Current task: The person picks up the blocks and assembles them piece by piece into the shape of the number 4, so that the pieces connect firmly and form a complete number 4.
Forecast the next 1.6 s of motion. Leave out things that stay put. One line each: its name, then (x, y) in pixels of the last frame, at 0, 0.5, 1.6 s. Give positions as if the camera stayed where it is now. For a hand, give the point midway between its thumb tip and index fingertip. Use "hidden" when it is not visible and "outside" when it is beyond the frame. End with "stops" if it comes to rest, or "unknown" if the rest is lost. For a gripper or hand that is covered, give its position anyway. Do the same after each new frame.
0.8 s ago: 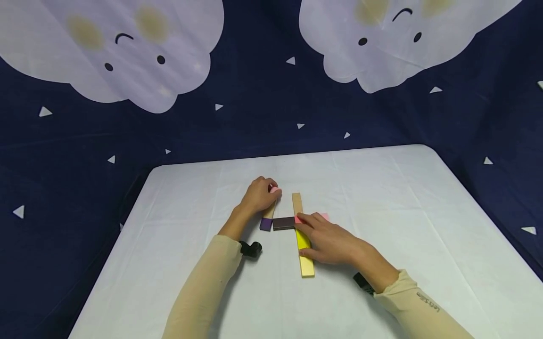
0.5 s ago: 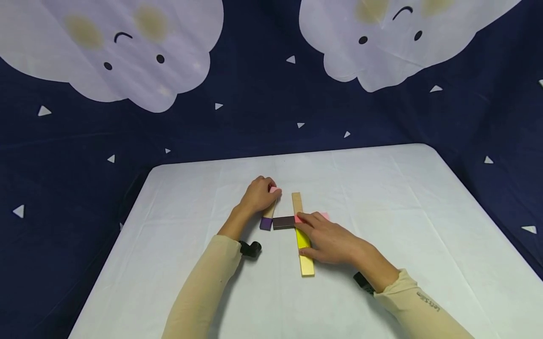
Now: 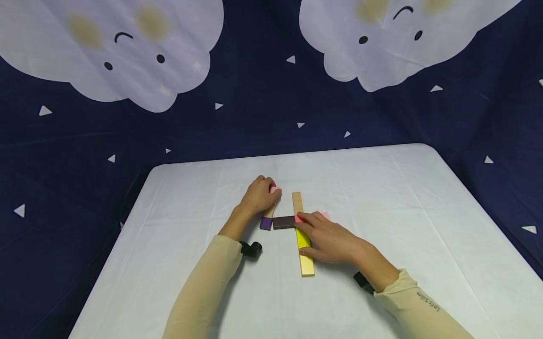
left hand: (278, 189) (273, 190) (271, 211)

